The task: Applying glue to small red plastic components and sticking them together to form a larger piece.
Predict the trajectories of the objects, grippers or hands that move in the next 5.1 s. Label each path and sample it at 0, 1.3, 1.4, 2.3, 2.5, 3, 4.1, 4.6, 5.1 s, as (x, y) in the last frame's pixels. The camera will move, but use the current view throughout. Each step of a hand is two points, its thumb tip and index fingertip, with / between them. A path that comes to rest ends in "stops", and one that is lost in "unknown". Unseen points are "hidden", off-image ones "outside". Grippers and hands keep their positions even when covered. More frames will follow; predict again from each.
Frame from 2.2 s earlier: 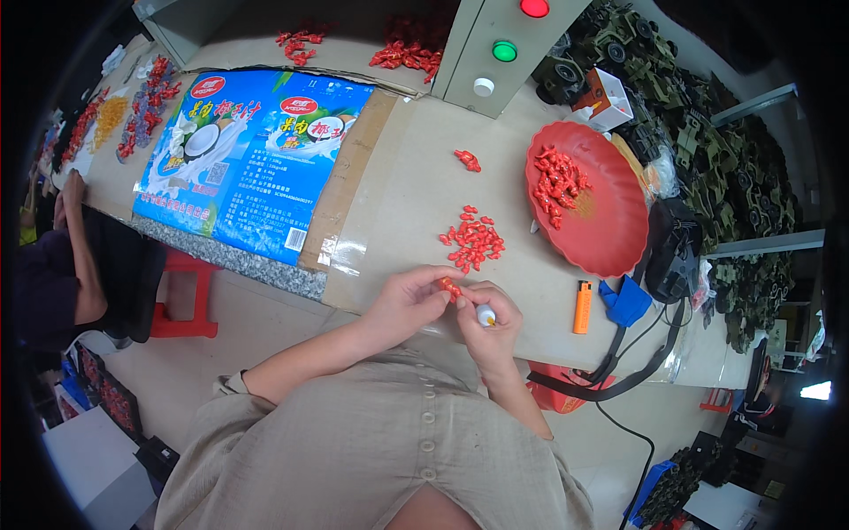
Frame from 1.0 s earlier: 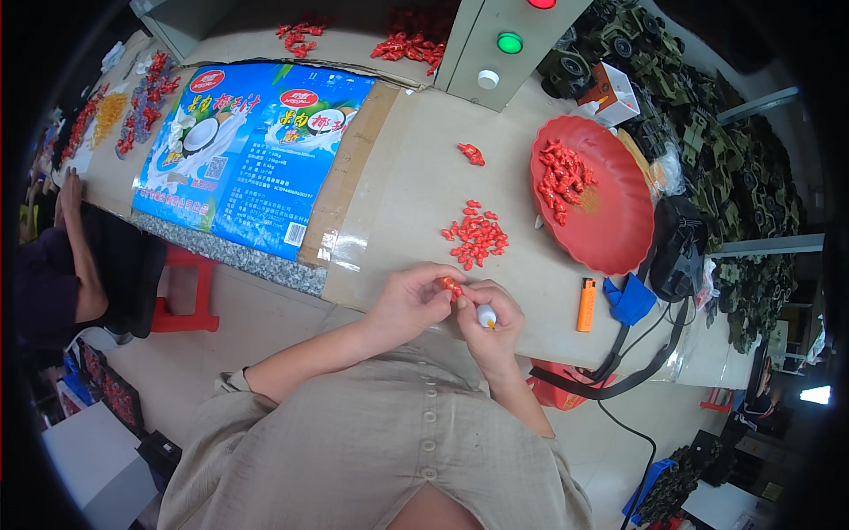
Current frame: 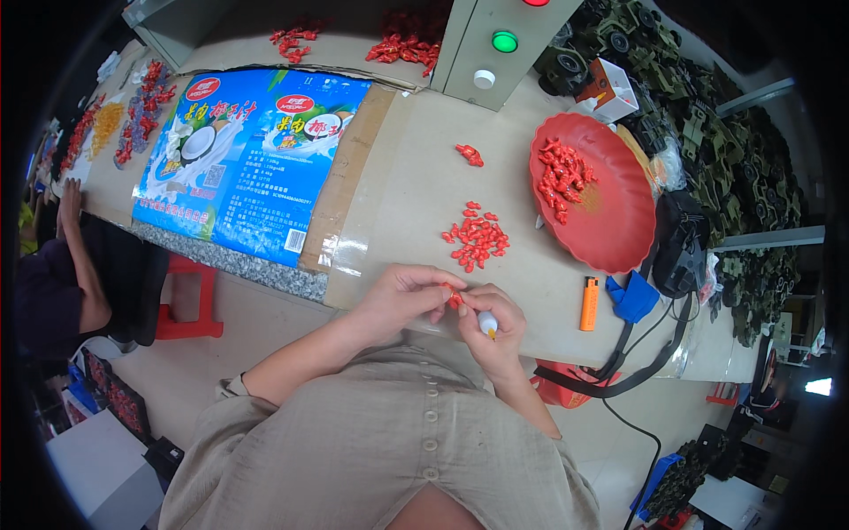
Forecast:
white glue bottle with yellow nozzle: (487, 322) (489, 317) (489, 317) (493, 311) (492, 309) (492, 313) (491, 311) (497, 296) (504, 268)
red plastic toy assembly: (454, 298) (455, 294) (455, 292) (453, 287) (453, 285) (454, 288) (451, 286) (457, 278) (462, 257)
left hand: (448, 295)/(465, 289) (452, 297)/(468, 287) (452, 297)/(468, 288) (457, 295)/(472, 282) (456, 293)/(472, 282) (457, 295)/(471, 282) (451, 296)/(462, 274) (456, 287)/(463, 269) (463, 260)/(472, 248)
right hand: (462, 310)/(466, 301) (463, 305)/(466, 297) (463, 305)/(466, 297) (466, 297)/(468, 295) (465, 295)/(466, 294) (464, 298)/(467, 296) (465, 301)/(466, 294) (470, 285)/(475, 277) (483, 261)/(481, 259)

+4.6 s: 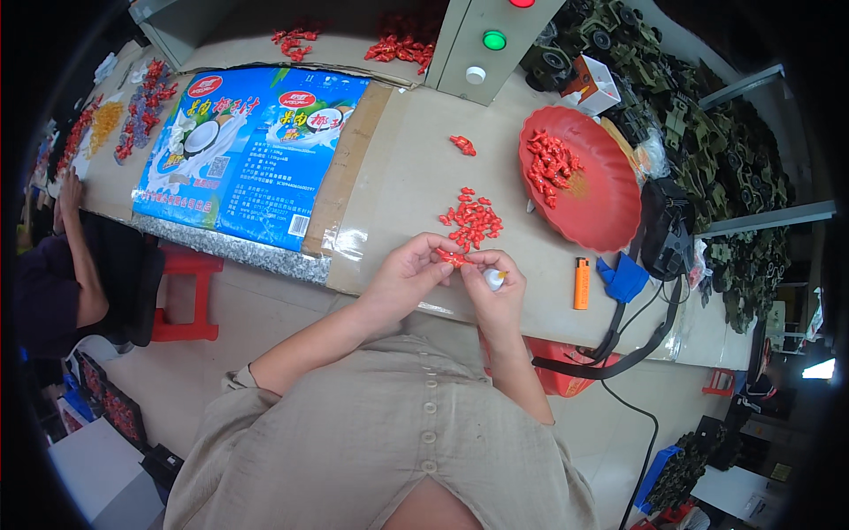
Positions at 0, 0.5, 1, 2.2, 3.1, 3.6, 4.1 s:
white glue bottle with yellow nozzle: (492, 278) (498, 251) (496, 249) (495, 248) (503, 264) (508, 273) (497, 267)
red plastic toy assembly: (454, 258) (458, 241) (456, 242) (459, 243) (454, 186) (463, 137) (463, 137)
left hand: (453, 269)/(459, 252) (459, 244)/(467, 233) (459, 245)/(469, 235) (457, 242)/(466, 235) (445, 182)/(450, 182) (458, 126)/(442, 124) (392, 56)/(379, 50)
right hand: (466, 268)/(470, 260) (478, 244)/(475, 244) (476, 244)/(477, 244) (473, 245)/(472, 245) (484, 251)/(482, 255) (489, 260)/(487, 264) (509, 263)/(501, 253)

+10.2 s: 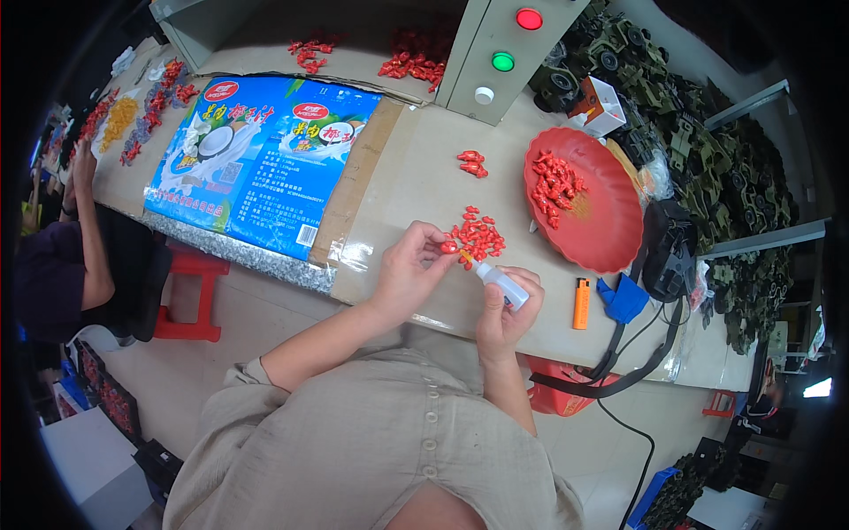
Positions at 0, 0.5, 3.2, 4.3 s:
right hand: (492, 288)/(513, 277) (491, 288)/(510, 278) (503, 288)/(515, 278) (513, 283)/(521, 276)

